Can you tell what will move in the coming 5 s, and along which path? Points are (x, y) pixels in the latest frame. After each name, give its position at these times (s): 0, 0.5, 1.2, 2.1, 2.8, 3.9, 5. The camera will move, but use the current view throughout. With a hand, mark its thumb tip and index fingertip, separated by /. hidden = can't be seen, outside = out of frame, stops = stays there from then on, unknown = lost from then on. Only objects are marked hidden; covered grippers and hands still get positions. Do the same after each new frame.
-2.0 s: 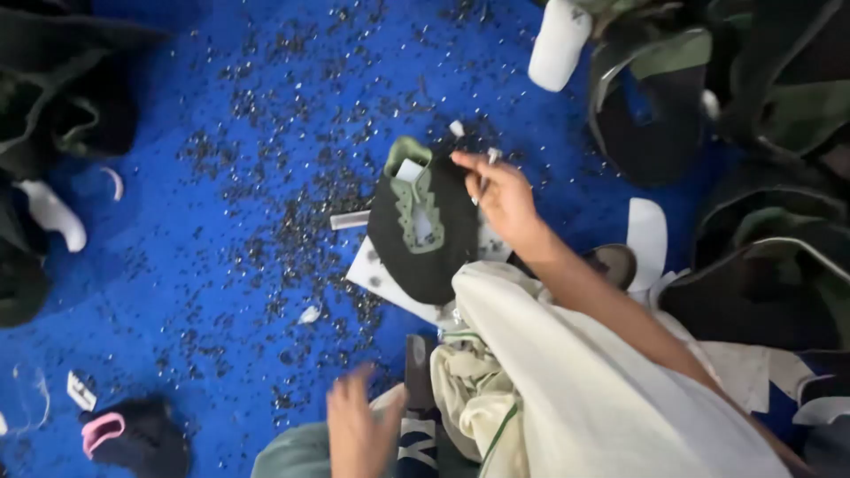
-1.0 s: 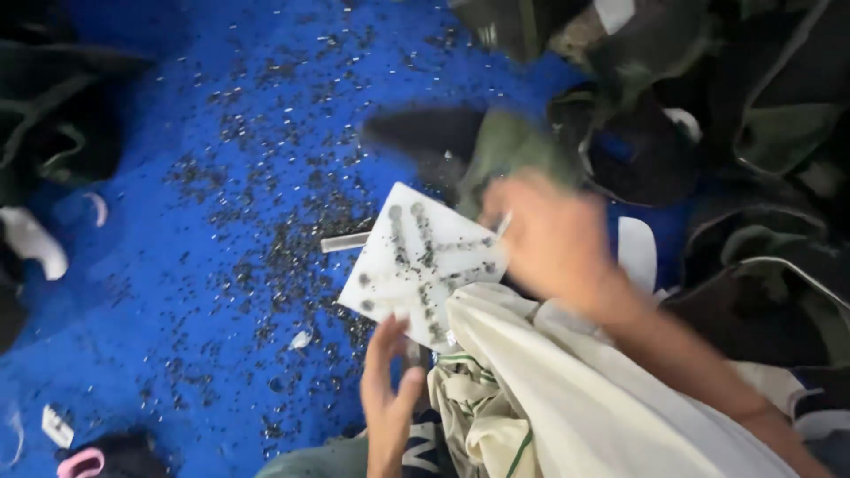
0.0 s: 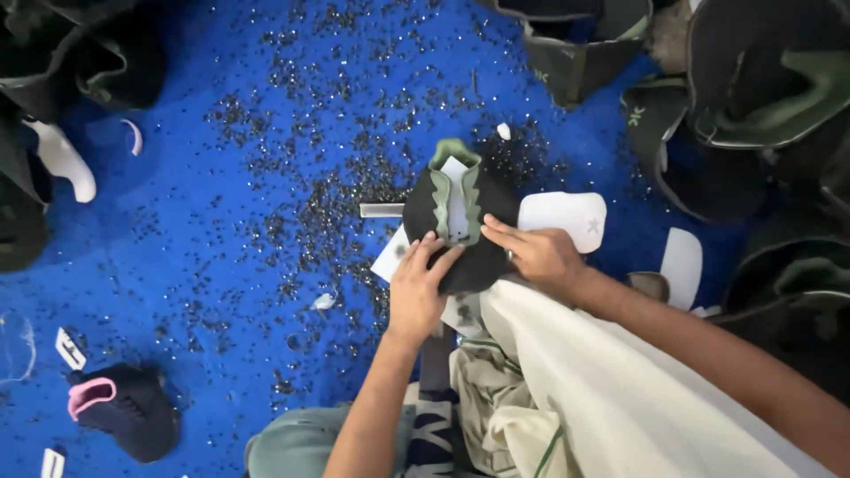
metal hole punch: (510, 254) (542, 232) (591, 197) (645, 201) outside (474, 187) (477, 190)
flat metal striking bar with wrapped handle: (434, 398) (434, 398) (434, 398) (434, 398) (434, 398) (434, 382) (401, 427)
white rounded pad: (562, 220) (562, 220) (547, 205) (601, 191) hidden hidden hidden
black and green shoe upper: (458, 219) (459, 208) (463, 206) (479, 193) (477, 202) (463, 206) (463, 206)
left hand: (440, 283)/(459, 246) (470, 299)/(467, 256) (482, 290)/(475, 252) (488, 275)/(487, 242) (487, 283)/(486, 247) (456, 426)/(417, 375) (469, 358)/(435, 349)
right hand: (515, 255)/(484, 230) (489, 270)/(480, 243) (568, 196)/(579, 199) (624, 197)/(621, 204) outside (469, 197)/(465, 197) (469, 193)/(460, 190)

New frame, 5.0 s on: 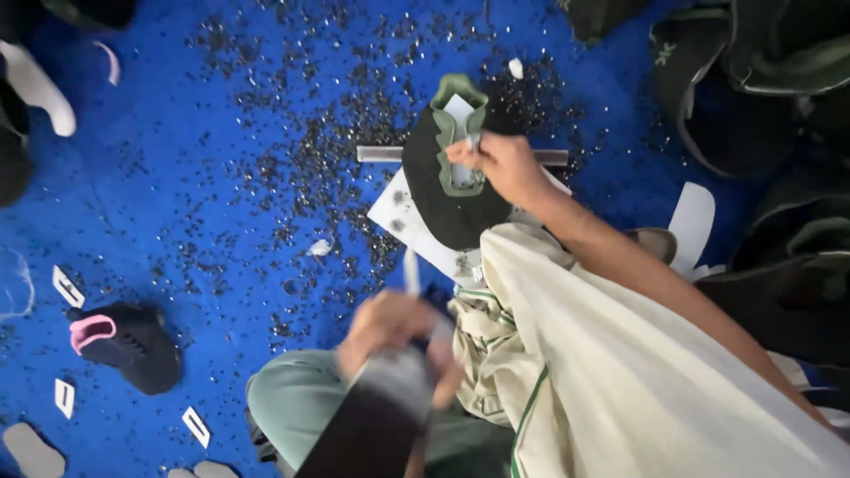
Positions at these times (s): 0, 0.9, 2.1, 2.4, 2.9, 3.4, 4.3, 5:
metal hole punch: (474, 149) (465, 102) (470, 100) (435, 152) (438, 131) (443, 117) (438, 126) (505, 79)
flat metal striking bar with wrapped handle: (379, 405) (352, 267) (377, 276) (382, 450) (341, 348) (345, 289) (414, 234) (412, 300)
left hand: (454, 338)/(417, 327) (436, 312)/(400, 306) (428, 304)/(396, 300) outside/(329, 457) (429, 349)/(381, 336) (424, 323)/(383, 315) (441, 276)/(414, 258) (443, 344)/(416, 333)
right hand: (465, 152)/(456, 148) (459, 94)/(455, 102) (458, 101)/(446, 106) (429, 160)/(424, 161) (429, 131)/(426, 138) (436, 112)/(429, 119) (426, 129)/(423, 128) (514, 65)/(491, 77)

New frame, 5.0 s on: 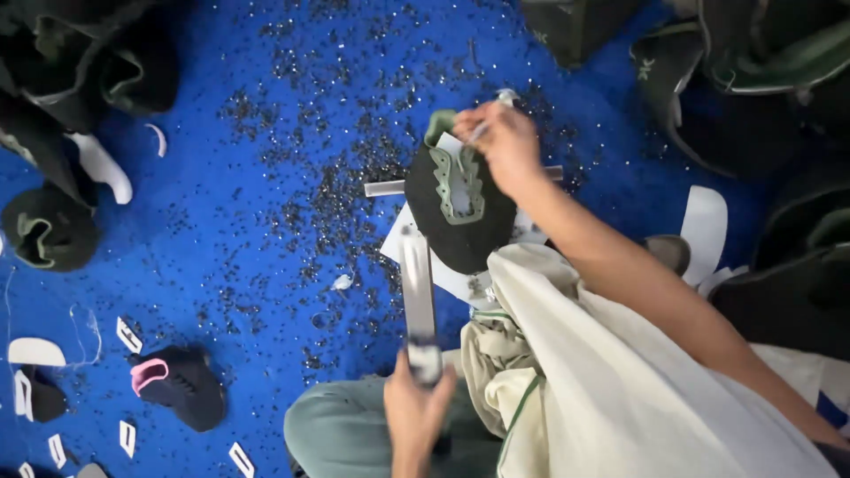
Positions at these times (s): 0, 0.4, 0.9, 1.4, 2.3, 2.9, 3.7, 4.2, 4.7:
metal hole punch: (489, 117) (552, 142) (566, 118) (536, 167) (499, 230) (546, 172) (467, 180) (464, 193) (474, 174)
flat metal striking bar with wrapped handle: (421, 325) (441, 351) (441, 351) (441, 351) (441, 351) (441, 351) (439, 355) (389, 337) (432, 273)
black and green shoe upper: (574, 29) (574, 29) (555, 67) (445, 141) (448, 200) (441, 192) stops
left hand: (451, 366)/(426, 356) (430, 216)/(397, 204) (372, 151)/(351, 118) (390, 164)/(380, 156) (459, 282)/(461, 259) (412, 197)/(391, 183) (461, 386)/(420, 340) (429, 408)/(369, 345) (461, 324)/(433, 312)
right hand: (495, 104)/(476, 116) (533, 153)/(523, 142) (548, 108)/(545, 103) (474, 152)/(476, 124) (504, 230)/(488, 210) (551, 182)/(547, 167) (461, 189)/(461, 191) (463, 198)/(446, 194) (471, 182)/(461, 188)

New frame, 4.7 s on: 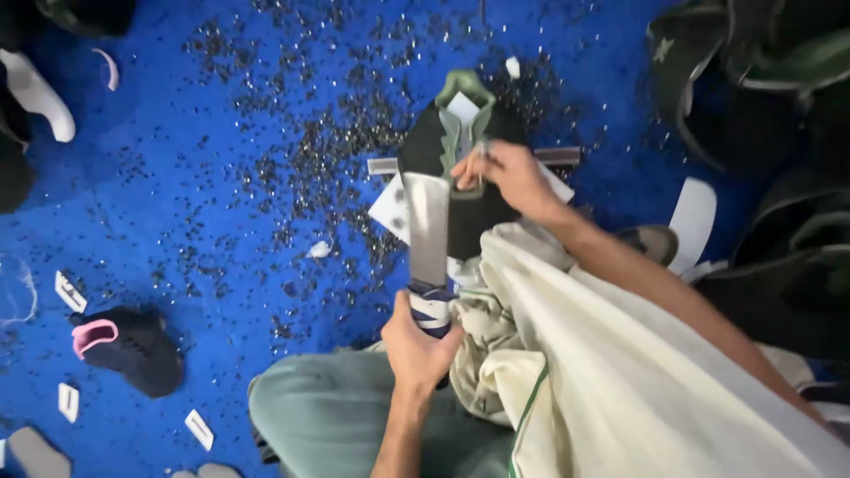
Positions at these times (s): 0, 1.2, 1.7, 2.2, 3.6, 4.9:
metal hole punch: (479, 159) (482, 117) (485, 129) hidden (442, 169) (453, 102)
flat metal striking bar with wrapped handle: (429, 263) (408, 238) (439, 244) (440, 209) (407, 262) (363, 379)
left hand: (457, 318)/(428, 304) (448, 291)/(419, 280) (468, 290)/(435, 263) (455, 261)/(422, 240) (437, 302)/(413, 297) (415, 268)/(379, 254)
right hand: (475, 168)/(464, 174) (471, 130)/(468, 138) (481, 132)/(462, 129) (454, 134)/(449, 127) (439, 167)/(426, 165) (450, 101)/(440, 106)

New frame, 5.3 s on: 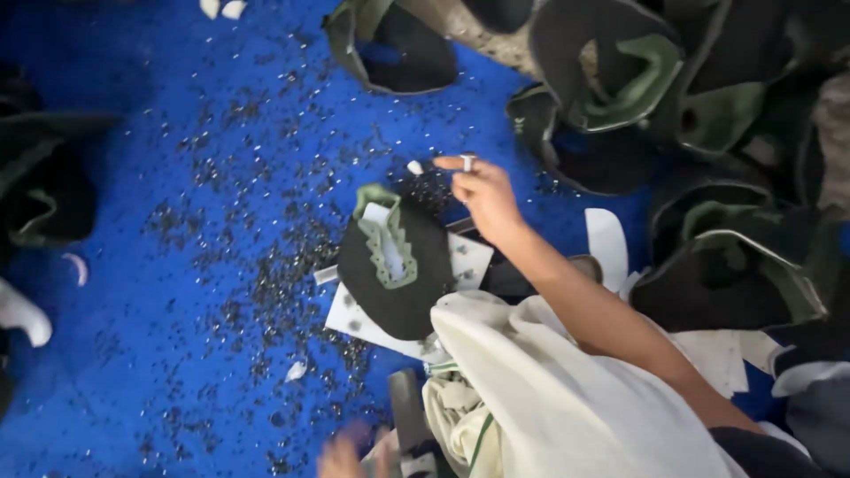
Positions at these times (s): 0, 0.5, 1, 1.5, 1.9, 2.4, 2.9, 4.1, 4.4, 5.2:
metal hole punch: (467, 165) (580, 26) (427, 219) (430, 248) (432, 266) (435, 283) (389, 265) (394, 266) (380, 239) (387, 233)
flat metal striking bar with wrapped handle: (413, 428) (413, 428) (413, 428) (413, 428) (413, 428) (413, 428) (410, 449) (393, 344) outside (389, 330)
black and green shoe upper: (607, 60) (533, 70) (371, 250) (382, 278) (382, 281) (375, 289) (365, 292) stops
left hand: (384, 439)/(360, 426) (318, 168)/(272, 126) (341, 251)/(338, 232) (383, 334)/(391, 301) (430, 353)/(413, 319) (417, 356)/(403, 323) outside/(391, 448) (418, 384)/(387, 379) (377, 426)/(335, 443) (418, 373)/(387, 361)
right hand: (463, 167)/(446, 170) (574, 39)/(577, 32) (406, 248)/(384, 203) (442, 314)/(412, 288) (449, 327)/(425, 300) (437, 285)/(422, 281) (387, 274)/(387, 276) (397, 266)/(381, 266) (375, 242)/(370, 245) (379, 240)/(374, 244)

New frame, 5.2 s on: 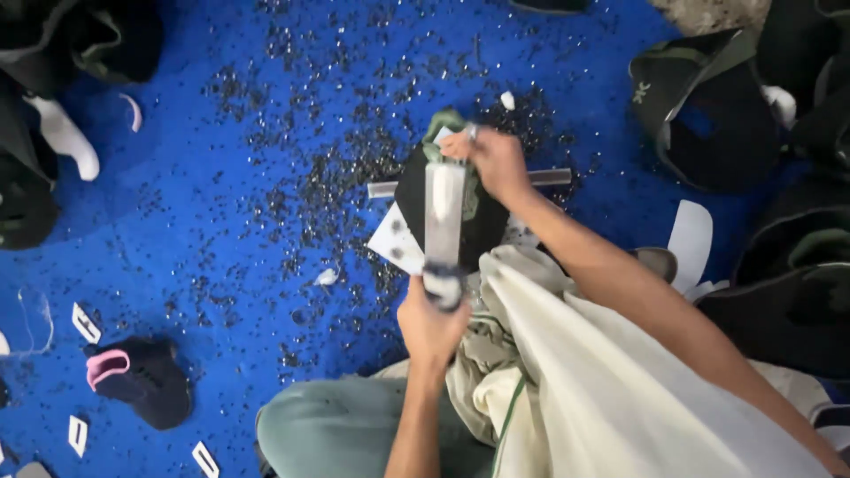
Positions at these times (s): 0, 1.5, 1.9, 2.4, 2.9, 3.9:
metal hole punch: (470, 138) (432, 154) (434, 140) (433, 124) (432, 121) (513, 217)
flat metal striking bar with wrapped handle: (444, 242) (335, 425) (310, 377) (334, 430) (336, 427) (446, 355)
black and green shoe upper: (704, 113) (704, 113) (704, 113) (704, 113) (704, 113) (462, 150)
left hand: (464, 292)/(436, 271) (421, 329)/(374, 320) (417, 315)/(377, 312) (416, 313)/(379, 316) (401, 337)/(352, 335) (445, 149)/(425, 133)
right hand: (459, 142)/(452, 147) (422, 160)/(417, 163) (428, 140)/(423, 144) (429, 123)/(422, 124) (427, 126)/(423, 126) (509, 213)/(507, 196)

